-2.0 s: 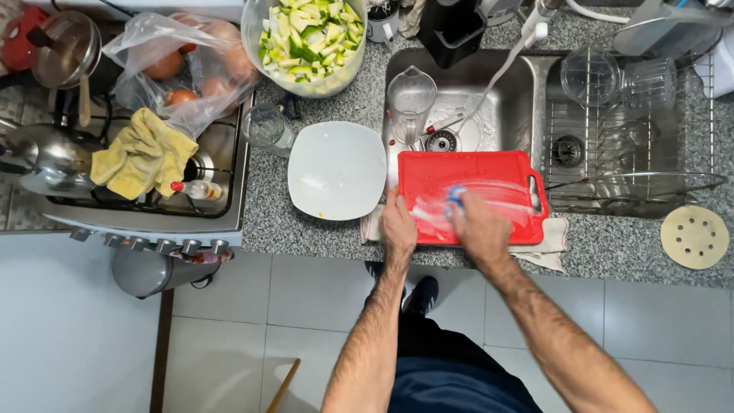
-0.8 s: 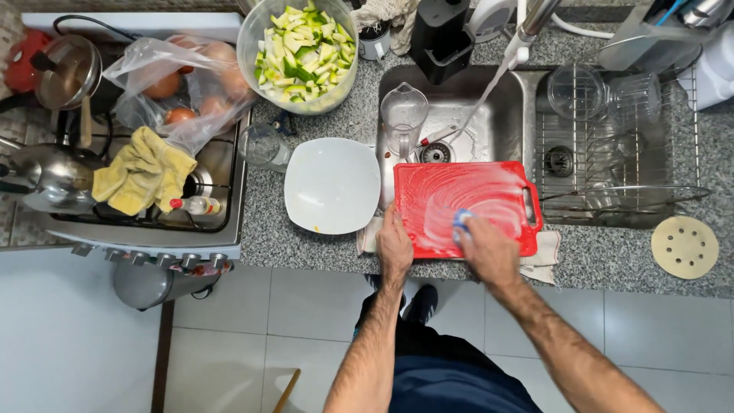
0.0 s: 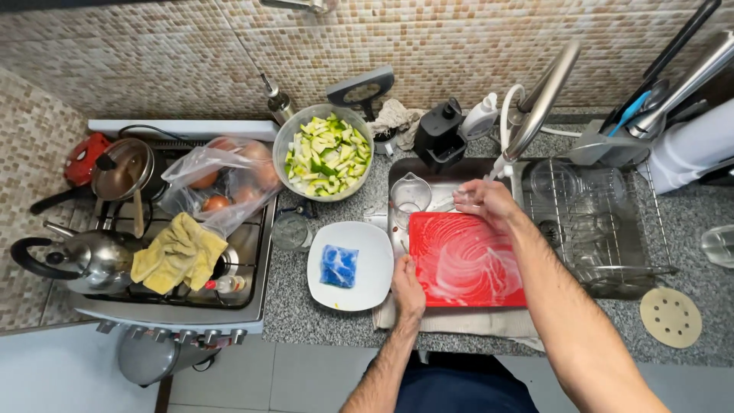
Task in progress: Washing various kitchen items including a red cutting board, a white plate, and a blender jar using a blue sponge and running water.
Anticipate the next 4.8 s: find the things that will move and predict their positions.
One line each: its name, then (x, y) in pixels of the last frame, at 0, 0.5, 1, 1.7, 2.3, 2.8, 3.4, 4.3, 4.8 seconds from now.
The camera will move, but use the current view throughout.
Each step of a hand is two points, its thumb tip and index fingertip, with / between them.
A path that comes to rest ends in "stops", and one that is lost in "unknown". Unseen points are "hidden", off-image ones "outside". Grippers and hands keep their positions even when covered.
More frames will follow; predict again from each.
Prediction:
red cutting board: (473, 259) (469, 222) (488, 213) (459, 200) (511, 211) (461, 209) (489, 217) (527, 218) (706, 116)
left hand: (411, 262)/(416, 258) (406, 227)/(409, 222) (417, 217)/(420, 214) (398, 184)/(403, 179) (439, 230)/(441, 222) (425, 190)/(424, 189) (435, 199)/(430, 189) (480, 209)/(486, 203) (636, 129)/(644, 115)
right hand: (477, 200)/(463, 188) (492, 182)/(495, 199) (568, 209)/(559, 203) (516, 218)/(512, 218) (592, 208)/(588, 197) (492, 237)/(504, 229) (516, 213)/(515, 213) (576, 225)/(575, 212) outside

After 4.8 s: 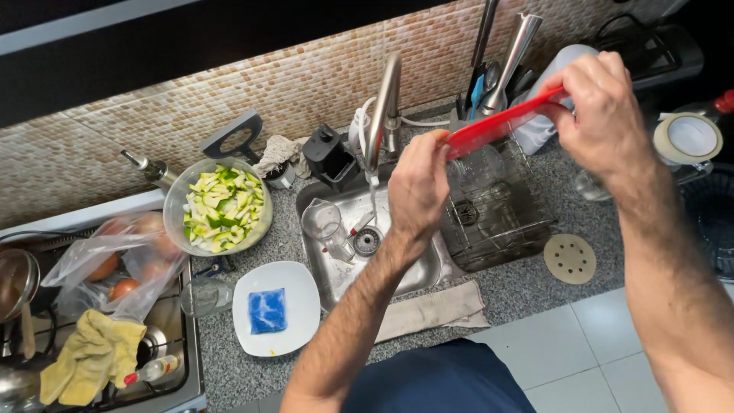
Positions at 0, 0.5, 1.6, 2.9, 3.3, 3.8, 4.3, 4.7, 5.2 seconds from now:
red cutting board: (505, 119) (496, 104) (490, 114) (504, 107) stops
clear round plastic container: (461, 176) (440, 174) (432, 200) (442, 219) (439, 230) (413, 226) (443, 231) hidden hidden
clear ribbed blender jar: (491, 166) (491, 166) (491, 166) (483, 199) (474, 205) (448, 225) (462, 247) hidden hidden
left hand: (446, 148)/(447, 136) (432, 191)/(431, 188) (424, 223)/(425, 218) (447, 223)/(446, 220) (441, 235)/(440, 232) (409, 241)/(407, 241) (430, 217)/(429, 222) (439, 210)/(436, 216) (447, 200)/(444, 202)
right hand: (547, 100)/(545, 102) (543, 71)/(545, 64) (529, 82)/(530, 75) (493, 219)/(501, 177) (485, 223)/(491, 177) (441, 250)/(434, 204) (449, 284)/(454, 264) (441, 252)/(440, 235) (448, 254)/(453, 231)

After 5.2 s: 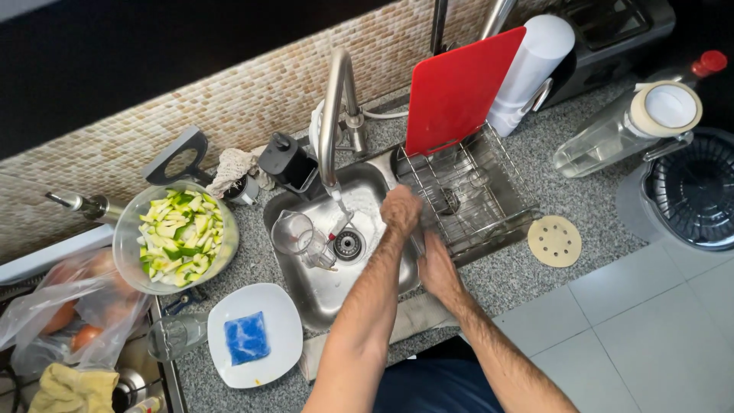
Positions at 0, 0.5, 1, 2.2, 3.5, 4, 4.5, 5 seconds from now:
blue sponge: (247, 338) (247, 338) (247, 338) (247, 338) (409, 249) (416, 262) (424, 251) (358, 300)
white plate: (255, 335) (255, 335) (255, 335) (247, 341) (377, 240) (381, 239) (363, 249) (357, 298)
left hand: (414, 201)/(411, 203) (411, 198)/(407, 204) (423, 189)/(395, 184) (211, 383)/(195, 384) (343, 285)/(352, 281) (341, 254)/(345, 250) (325, 243)/(329, 241) (326, 319)/(328, 317)
right hand: (422, 259)/(425, 233) (408, 222)/(411, 207) (405, 244)/(422, 210) (269, 340)/(257, 326) (417, 242)/(421, 258) (422, 258)/(418, 245) (427, 258)/(428, 246) (364, 315)/(348, 296)

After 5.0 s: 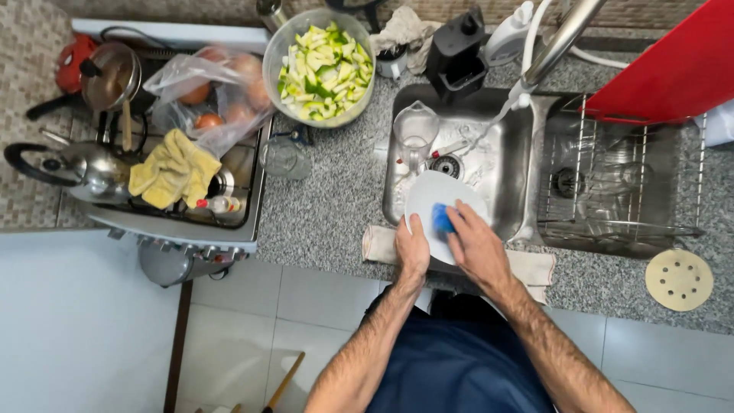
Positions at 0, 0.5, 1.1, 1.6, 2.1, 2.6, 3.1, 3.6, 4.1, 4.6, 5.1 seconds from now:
blue sponge: (444, 218) (414, 222) (401, 213) (433, 236) (453, 228) (481, 173) (497, 182) (511, 186) (516, 176) (484, 179) (438, 221)
white plate: (446, 216) (434, 223) (443, 225) (438, 223) (438, 223) (446, 213) (447, 192) (462, 179) (461, 177) (438, 204) (453, 200)
left hand: (414, 217)/(411, 216) (402, 230)/(404, 232) (407, 231)/(404, 230) (402, 227)/(400, 230) (416, 185)/(422, 193) (442, 179)/(442, 178) (464, 161)/(466, 157) (437, 179)/(430, 182) (439, 180)/(437, 170) (443, 183)/(441, 178) (400, 171)/(422, 201)
right hand: (452, 233)/(447, 208) (414, 242)/(409, 228) (401, 225)/(400, 215) (431, 244)/(436, 234) (446, 244)/(443, 233) (484, 173)/(480, 159) (476, 181)/(487, 182) (487, 172)/(497, 179) (496, 164)/(502, 170) (475, 182)/(478, 169) (436, 231)/(423, 206)

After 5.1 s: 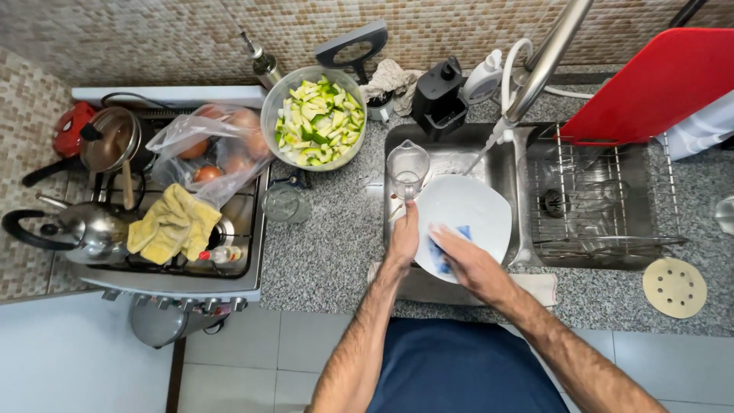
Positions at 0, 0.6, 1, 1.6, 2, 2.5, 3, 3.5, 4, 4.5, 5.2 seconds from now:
blue sponge: (448, 248) (437, 224) (359, 209) (352, 216) stops
white plate: (461, 227) (462, 220) (464, 217) (465, 167) (461, 162) (480, 169) (485, 172) (486, 171) (475, 167) (459, 166) (480, 181)
left hand: (408, 203)/(429, 230) (405, 208)/(433, 219) (397, 206)/(420, 215) (415, 154)/(430, 167) (409, 153)/(426, 164) (422, 168)/(432, 184) (420, 164)/(440, 171) (424, 155)/(449, 175) (417, 135)/(436, 160) (403, 132)/(425, 160) (414, 161)/(439, 176)
right hand: (447, 258)/(433, 236) (420, 235)/(416, 236) (352, 208)/(352, 209) (466, 126)/(467, 132) (488, 140)/(499, 154) (515, 151)/(510, 165) (516, 158)/(518, 166) (448, 179)/(456, 142) (457, 207)/(443, 178) (471, 204)/(458, 174) (436, 192)/(436, 155)

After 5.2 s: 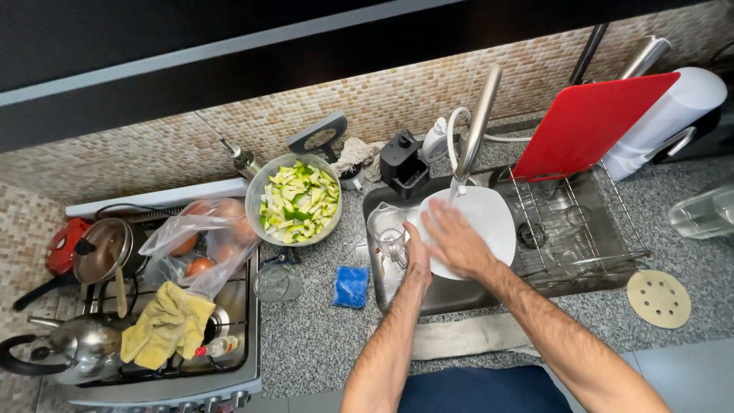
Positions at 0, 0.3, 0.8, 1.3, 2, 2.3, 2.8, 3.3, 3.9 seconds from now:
white plate: (464, 232) (455, 228) (465, 232) (468, 229) (461, 217) (444, 203) (480, 215) (451, 230) (589, 144)
left hand: (402, 224)/(428, 233) (397, 216)/(422, 227) (404, 217)/(428, 231) (406, 221)/(429, 230) (417, 231)/(429, 238) (404, 219)/(404, 212) (438, 223)/(427, 211) (415, 258)/(407, 252) (433, 297)/(429, 289)
right hand: (427, 248)/(420, 216) (460, 236)/(457, 206) (455, 235)/(451, 212) (451, 241)/(436, 211) (478, 225)/(473, 219) (474, 203)/(468, 201) (517, 227)/(507, 218) (479, 224)/(472, 223) (616, 131)/(617, 135)

